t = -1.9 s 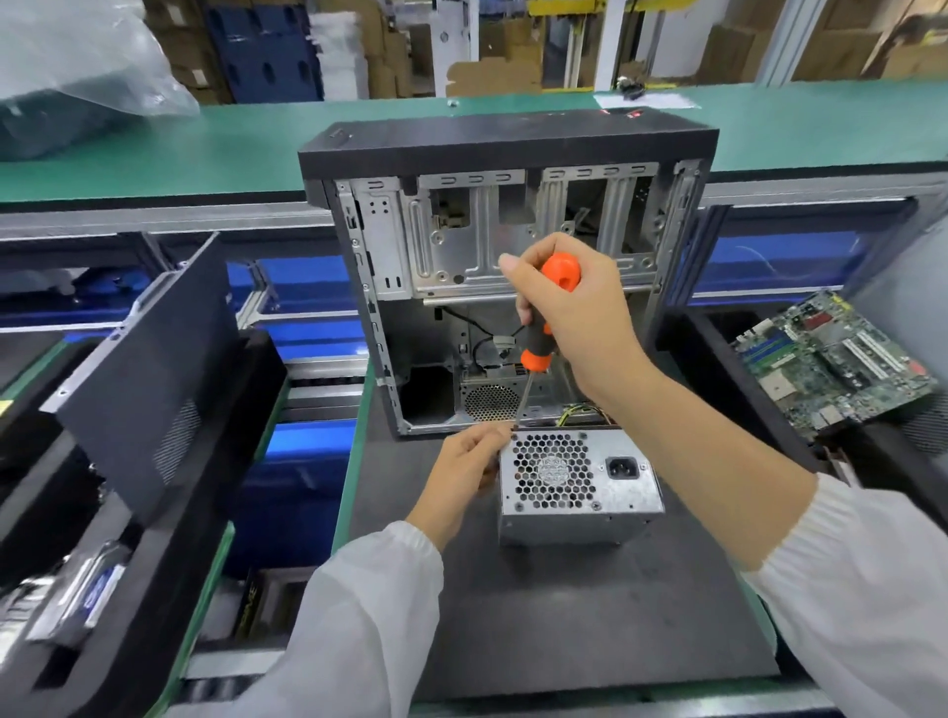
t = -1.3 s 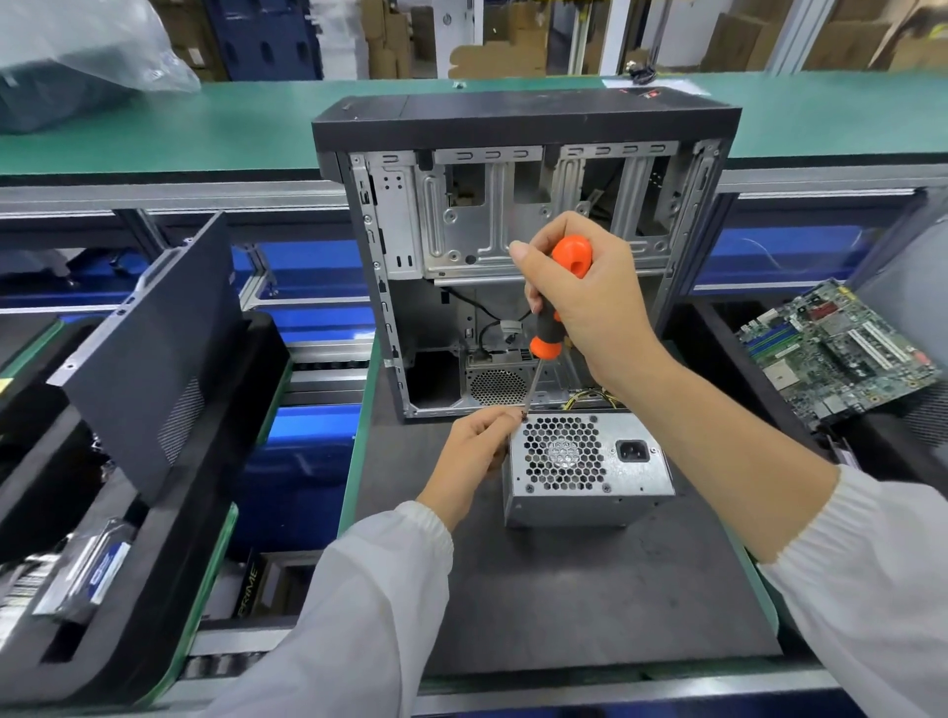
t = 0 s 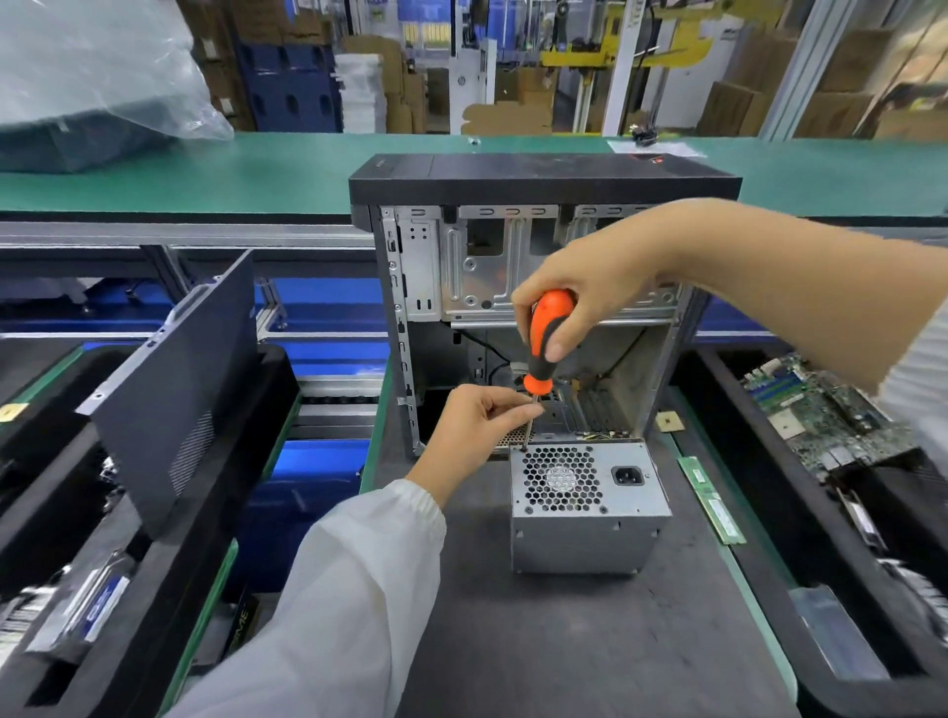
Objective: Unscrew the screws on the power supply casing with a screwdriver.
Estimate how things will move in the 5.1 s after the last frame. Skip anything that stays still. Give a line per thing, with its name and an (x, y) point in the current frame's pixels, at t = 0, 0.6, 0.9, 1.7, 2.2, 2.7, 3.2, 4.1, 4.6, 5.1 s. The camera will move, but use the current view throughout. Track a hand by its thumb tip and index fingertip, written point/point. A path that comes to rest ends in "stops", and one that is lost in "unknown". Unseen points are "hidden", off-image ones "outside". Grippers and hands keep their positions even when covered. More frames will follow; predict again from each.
left hand: (538, 406)/(540, 404) (531, 391)/(540, 387) (534, 392)/(537, 394) (540, 397)/(552, 387) (544, 393)/(536, 401) (538, 394)/(547, 386) (547, 393)/(528, 402) (551, 397)/(546, 400) (557, 404)/(538, 411) (538, 445)/(539, 424)
right hand: (544, 363)/(531, 345) (507, 344)/(514, 336) (487, 359)/(538, 328) (544, 348)/(530, 335) (522, 336)/(534, 327) (513, 318)/(533, 310) (525, 331)/(527, 325) (523, 336)/(539, 321) (518, 323)/(557, 319) (566, 329)/(537, 335)

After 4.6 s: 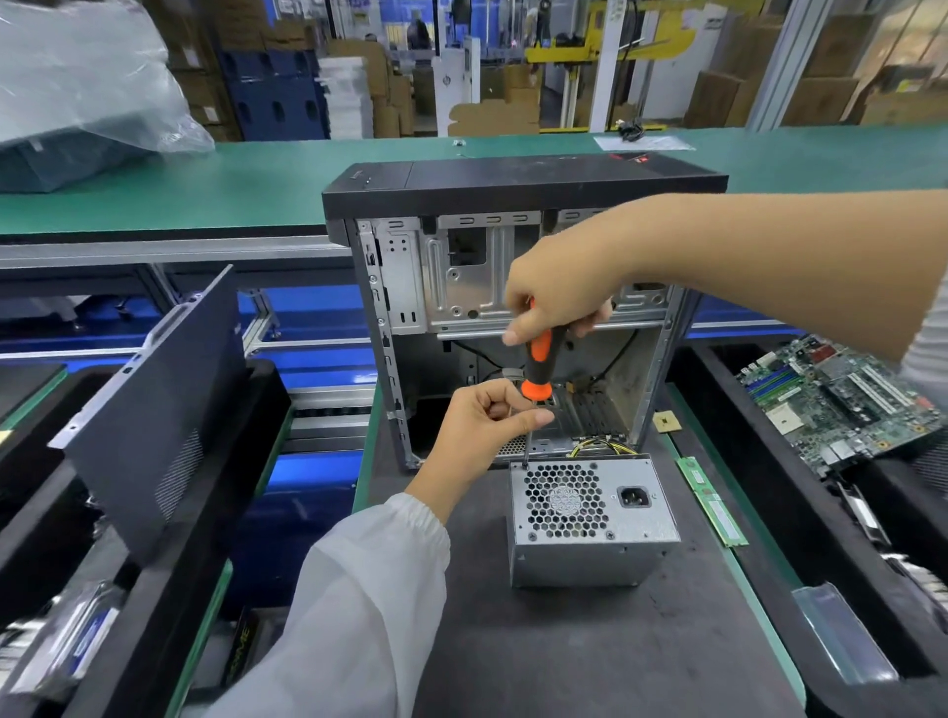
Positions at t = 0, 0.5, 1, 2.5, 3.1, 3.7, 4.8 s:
orange and black screwdriver: (538, 376) (534, 371) (551, 367) (642, 380) (628, 386) (618, 377) (630, 378)
left hand: (548, 415)/(529, 423) (531, 457)/(531, 434) (533, 458)/(526, 461) (607, 443)/(614, 439) (609, 429)/(621, 419) (600, 427)/(619, 428) (603, 434)/(620, 438)
right hand: (503, 334)/(544, 328) (553, 339)/(523, 347) (569, 340)/(537, 344) (624, 348)/(638, 346) (616, 370)/(622, 352) (584, 340)/(614, 332) (630, 360)/(614, 343)

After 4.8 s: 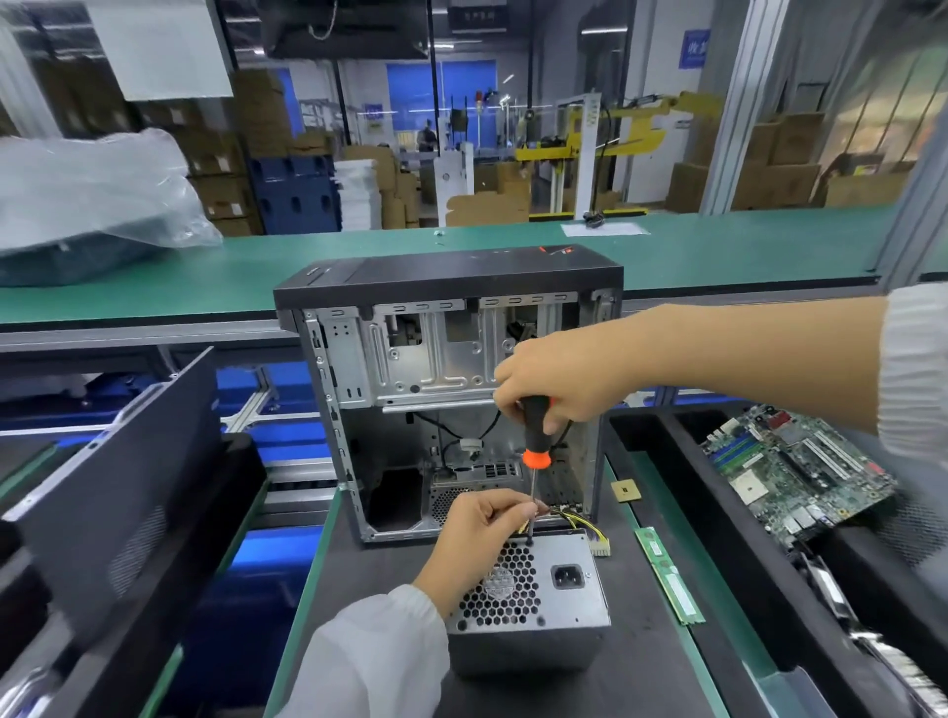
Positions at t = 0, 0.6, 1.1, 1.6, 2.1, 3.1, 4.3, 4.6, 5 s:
orange and black screwdriver: (536, 447) (537, 454) (538, 446) (531, 453) (537, 446) (515, 444) (508, 441) (508, 452) (520, 438)
left hand: (531, 503)/(547, 507) (517, 502)/(540, 501) (541, 505)/(554, 509) (542, 506)/(555, 516) (538, 505)/(552, 513) (539, 501)/(545, 519) (538, 503)/(550, 526) (540, 505)/(550, 533) (532, 529)/(532, 518)
right hand: (536, 430)/(520, 415) (542, 445)/(537, 441) (514, 440)/(572, 435) (535, 442)/(515, 429) (544, 422)/(520, 407) (492, 405)/(500, 388) (463, 405)/(522, 385) (483, 429)/(484, 410) (484, 401)/(511, 381)

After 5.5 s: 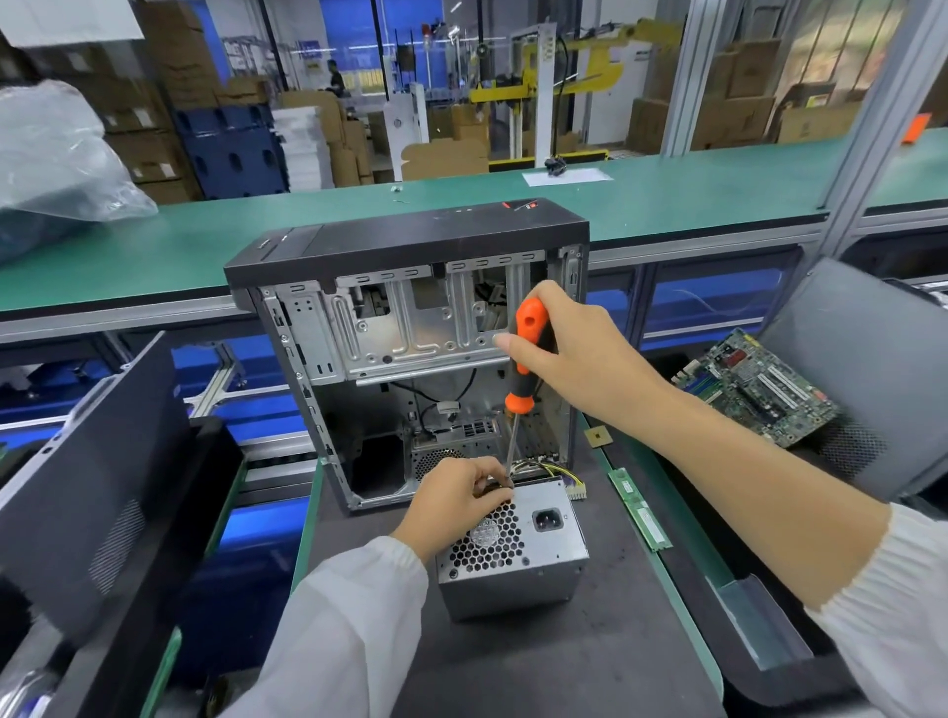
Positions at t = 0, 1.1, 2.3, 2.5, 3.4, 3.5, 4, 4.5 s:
orange and black screwdriver: (523, 388) (455, 456) (436, 499) (446, 487) (439, 506) (426, 512) (408, 529) (425, 516)
left hand: (512, 484)/(508, 486) (446, 528)/(433, 566) (452, 550)/(427, 578) (453, 553)/(424, 579) (449, 553)/(427, 577) (438, 552)/(430, 560) (452, 546)/(463, 536) (451, 531)/(470, 518)
right hand: (495, 334)/(524, 328) (434, 398)/(467, 394) (408, 451)/(441, 434) (420, 437)/(452, 423) (410, 462)/(445, 442) (390, 479)/(432, 452) (399, 530)/(378, 502) (419, 487)/(403, 476)

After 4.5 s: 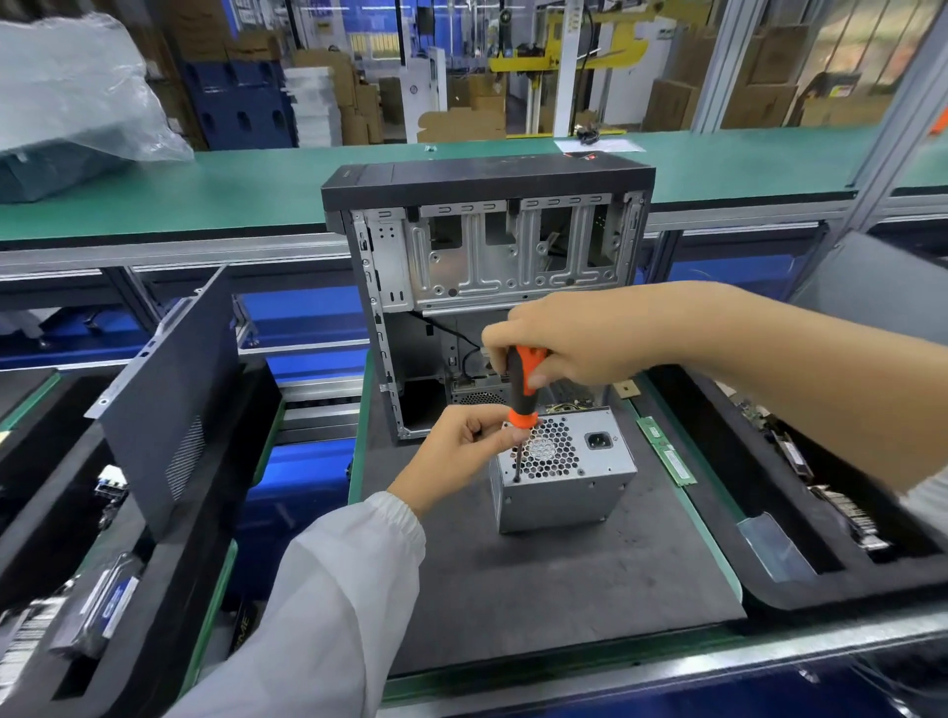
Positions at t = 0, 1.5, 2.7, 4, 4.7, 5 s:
orange and black screwdriver: (523, 404) (526, 399) (516, 402) (528, 403) (533, 395) (542, 389)
left hand: (532, 430)/(545, 423) (537, 420)/(541, 434) (527, 419)/(537, 432) (538, 421)/(547, 430) (528, 468)/(521, 458) (525, 474)/(513, 471)
right hand: (517, 381)/(505, 369) (464, 366)/(531, 336) (464, 361)/(503, 342) (501, 409)/(480, 366) (507, 369)/(526, 359) (520, 357)/(533, 352)

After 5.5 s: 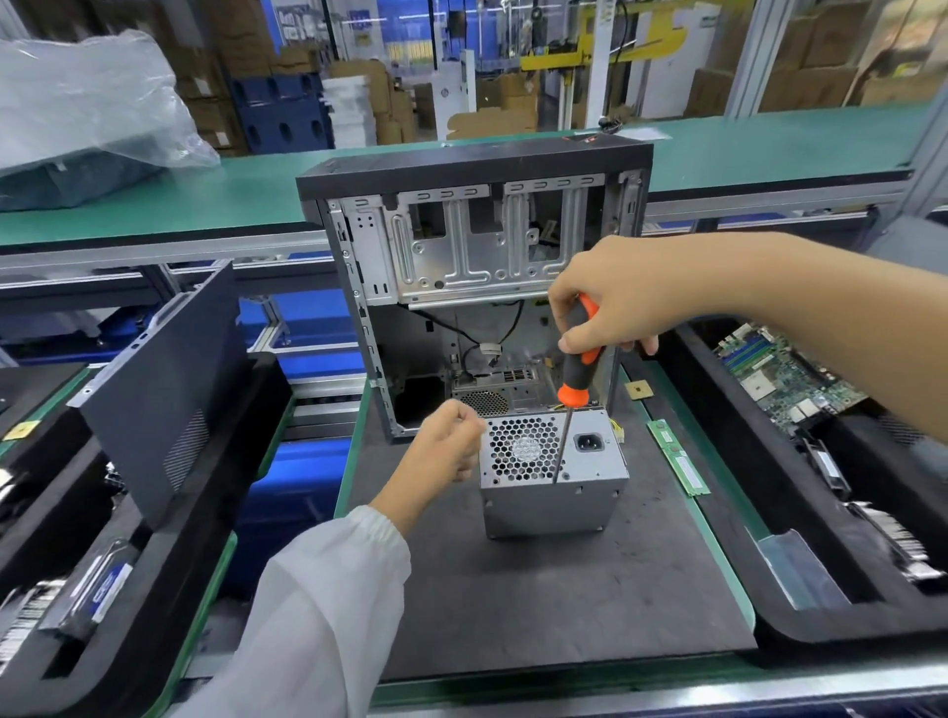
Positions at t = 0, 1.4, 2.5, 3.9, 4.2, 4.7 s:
left hand: (480, 423)/(473, 434) (577, 444)/(587, 438) (569, 442)/(581, 444) (572, 432)/(588, 434) (574, 434)/(583, 451) (570, 430)/(583, 440)
right hand: (555, 337)/(572, 338) (558, 377)/(566, 359) (515, 337)/(590, 312) (556, 347)/(556, 337) (506, 365)/(570, 330) (518, 376)/(567, 338)

